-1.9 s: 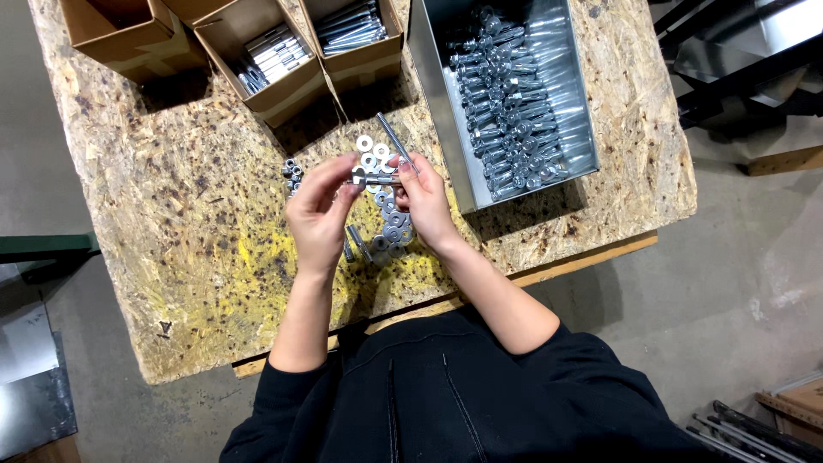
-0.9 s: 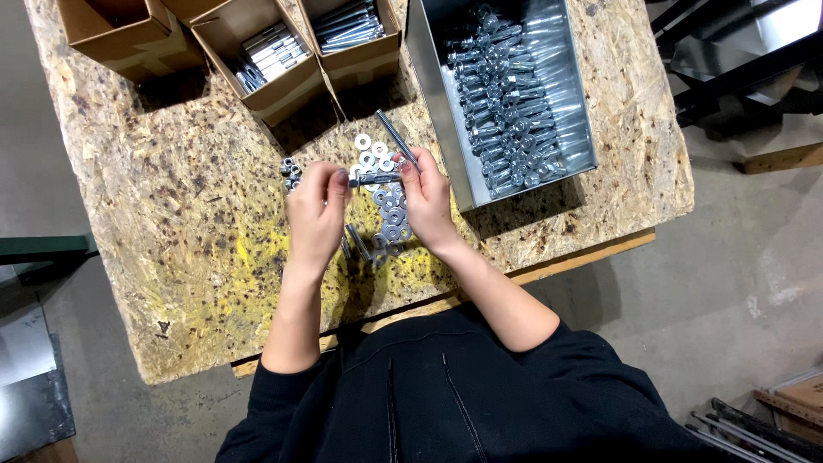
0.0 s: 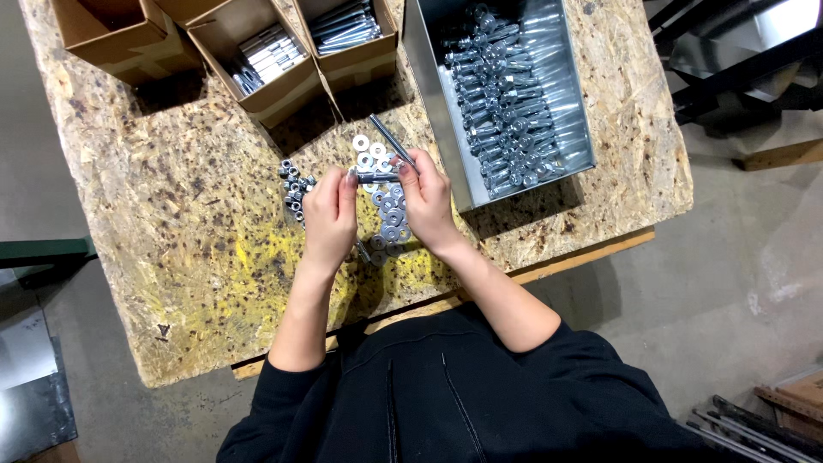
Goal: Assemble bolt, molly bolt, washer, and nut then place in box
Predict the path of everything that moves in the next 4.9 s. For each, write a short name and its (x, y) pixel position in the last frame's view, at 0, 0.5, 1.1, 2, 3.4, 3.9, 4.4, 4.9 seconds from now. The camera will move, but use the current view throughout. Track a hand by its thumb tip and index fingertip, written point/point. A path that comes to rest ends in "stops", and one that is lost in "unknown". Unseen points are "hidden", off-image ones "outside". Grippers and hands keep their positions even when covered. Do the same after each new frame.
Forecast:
assembled molly bolt with washer and nut: (374, 177) (370, 183) (381, 187) (492, 26) hidden hidden hidden hidden
long steel bolt: (391, 140) (382, 146) (389, 152) (617, 83) (397, 194) (397, 194) (376, 196) (392, 182)
metal molly sleeve: (363, 251) (363, 251) (363, 251) hidden (364, 254) (324, 203) (311, 192) (376, 184)
left hand: (349, 176)/(361, 188) (337, 187)/(349, 190) (371, 197)/(367, 173) (500, 34)/(497, 18) (350, 248)/(360, 247) (341, 211)/(336, 195) (315, 188)/(303, 169) (356, 188)/(351, 165)
right hand: (401, 167)/(390, 165) (398, 166)/(384, 168) (402, 169)/(389, 170) (608, 113)/(599, 100) (409, 201)/(400, 181) (413, 203)/(403, 183) (402, 204)/(393, 188) (403, 195)/(390, 182)

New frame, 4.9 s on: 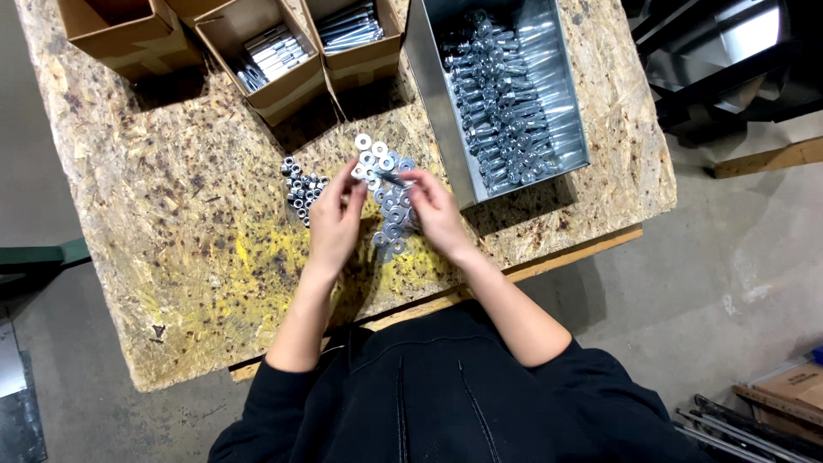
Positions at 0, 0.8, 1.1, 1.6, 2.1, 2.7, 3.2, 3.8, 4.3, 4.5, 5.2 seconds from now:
long steel bolt: (399, 179) (416, 176) (397, 193) (388, 195) (382, 196) (380, 194) (373, 201) (379, 204) stops
metal molly sleeve: (390, 176) (408, 172) (389, 190) (377, 192) (375, 192) (373, 191) (366, 200) (372, 204) stops
flat steel washer: hidden (380, 234) (354, 189) (360, 185) (364, 187) (363, 187) hidden hidden hidden hidden hidden
steel hex nut: hidden hidden hidden hidden hidden (278, 169) (345, 198) (360, 203) stops
left hand: (367, 182)/(361, 161) (383, 239)/(369, 224) (353, 191)/(349, 188) (352, 185)/(348, 171) (336, 179)/(334, 156) (286, 176)/(275, 171) (359, 209)/(349, 191) (365, 207)/(364, 199) (357, 205)/(355, 191) (355, 206)/(353, 183) (355, 209)/(358, 197)
right hand: (410, 191)/(397, 178) (433, 182)/(425, 174) (410, 197)/(403, 187) (397, 201)/(388, 191) (394, 200)/(386, 188) (395, 198)/(386, 187) (389, 206)/(379, 196) (396, 202)/(387, 202) stops

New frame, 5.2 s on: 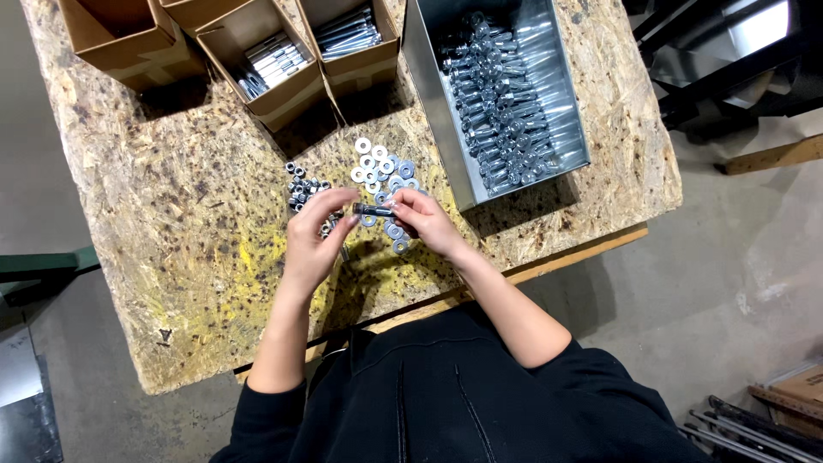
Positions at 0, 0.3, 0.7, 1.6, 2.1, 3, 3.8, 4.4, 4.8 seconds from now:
metal molly sleeve: (343, 252) (343, 252) (343, 252) (343, 252) (343, 252) (336, 231) (306, 232) (262, 228) (280, 217)
left hand: (354, 211)/(357, 199) (352, 209)/(352, 199) (354, 210)/(357, 229) (370, 209)/(376, 219) (326, 217)/(334, 238) (340, 248)/(333, 241) (307, 249)/(300, 245) (268, 252)/(268, 234) (282, 239)/(285, 221)
right hand: (393, 206)/(388, 210) (390, 208)/(384, 213) (388, 215)/(381, 216) (461, 167)/(434, 154) (520, 99)/(508, 107) (400, 240)/(390, 234) (368, 31)/(351, 23) (365, 33)/(363, 34) (360, 11)/(360, 8)

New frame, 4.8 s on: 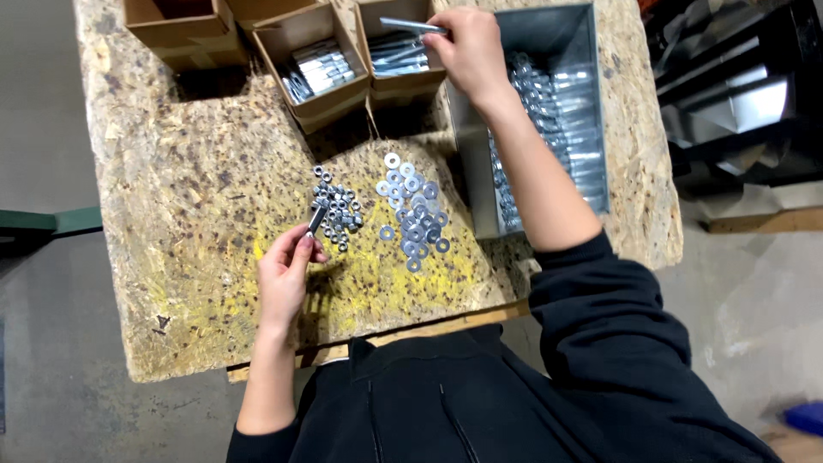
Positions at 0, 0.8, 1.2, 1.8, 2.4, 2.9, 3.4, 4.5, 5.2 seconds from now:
metal molly sleeve: (315, 221) (362, 233) (385, 228) (421, 219) (410, 213) (410, 213) (408, 207) stops
long steel bolt: (409, 26) (413, 219) (398, 223) (432, 218) (421, 211) (418, 211) (418, 208) (412, 215) (411, 211)
long steel bolt: (411, 24) (431, 182) (396, 196) (438, 191) (430, 186) (426, 183) (426, 180) (412, 194) (437, 150)
flat steel washer: (386, 233) (386, 233) (387, 233) (390, 234) (390, 215) (393, 213) (392, 205) (388, 210) hidden
steel hex nut: hidden hidden hidden hidden hidden hidden hidden (334, 193) (386, 205)
left hand: (309, 242)/(314, 224) (356, 241)/(358, 227) (388, 237)/(384, 223) (395, 239)/(386, 225) (392, 222)/(381, 221) (397, 221)/(388, 226) (342, 193)/(336, 180) (339, 199)/(333, 197) (389, 207)/(386, 195)
right hand: (425, 35)/(425, 32) (440, 199)/(437, 192) (412, 209)/(402, 200) (450, 207)/(443, 201) (441, 201)/(435, 195) (437, 200)/(430, 192) (439, 198)/(435, 188) (424, 204)/(421, 195) (421, 201)/(409, 201)

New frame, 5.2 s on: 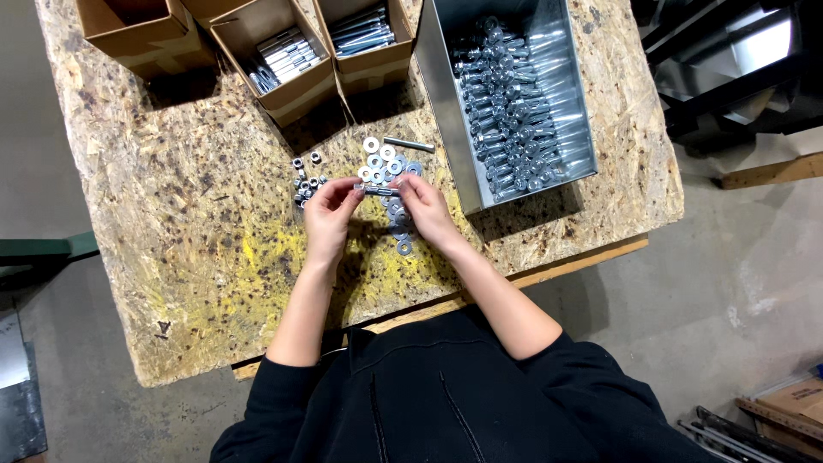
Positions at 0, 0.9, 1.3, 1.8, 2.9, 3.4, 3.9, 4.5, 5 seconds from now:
metal molly sleeve: (379, 190) (384, 194) (400, 206) (423, 211) (409, 217) hidden hidden hidden hidden
long steel bolt: (388, 192) (391, 196) (412, 207) (435, 213) (421, 217) (396, 179) outside hidden hidden
long steel bolt: (409, 144) (409, 144) (409, 144) (409, 144) (409, 144) (409, 144) (409, 144) (409, 144) (393, 125)
steel hex nut: (361, 188) (372, 193) (386, 205) (406, 208) hidden hidden hidden hidden hidden
left hand: (365, 190)/(360, 179) (376, 198)/(376, 191) (381, 209)/(388, 201) (397, 208)/(407, 196) (388, 211)/(392, 224) (396, 188)/(394, 193) (336, 193)/(350, 191) (321, 189)/(335, 195) (302, 136)/(307, 135)
right hand: (398, 181)/(386, 182) (397, 192)/(396, 192) (413, 206)/(411, 203) (440, 213)/(437, 209) (419, 221)/(420, 212) (413, 191)/(388, 170) outside outside (406, 121)/(406, 117)

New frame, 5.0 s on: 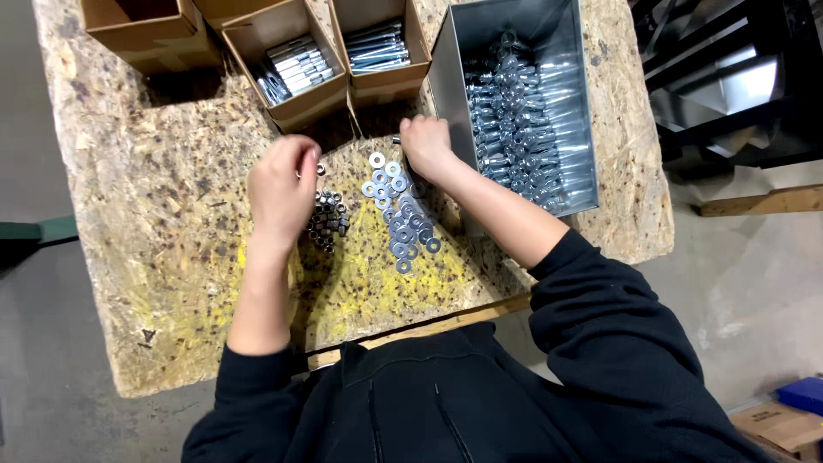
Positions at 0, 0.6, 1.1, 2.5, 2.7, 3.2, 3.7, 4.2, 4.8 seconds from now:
long steel bolt: (400, 140) (410, 183) (415, 199) (400, 216) (402, 217) (436, 205) (422, 214) (402, 216) (406, 214)
metal molly sleeve: hidden hidden hidden (352, 208) (387, 216) (427, 200) (410, 211) (389, 211) (393, 209)
flat steel washer: hidden hidden hidden hidden hidden (396, 223) (381, 213) (376, 207) (382, 206)
left hand: (313, 153)/(318, 152) (293, 88)/(298, 57) (277, 77)/(279, 82) (378, 218)/(369, 205) (416, 230)/(407, 216) (405, 246)/(397, 234) (383, 213)/(380, 214) (376, 216)/(373, 215) (325, 179)/(314, 167)
right hand: (412, 138)/(413, 133) (413, 203)/(412, 197) (417, 219)/(418, 210) (424, 221)/(413, 212) (417, 214)/(408, 205) (447, 209)/(445, 206) (428, 220)/(425, 213) (404, 217)/(403, 211) (408, 215)/(405, 207)

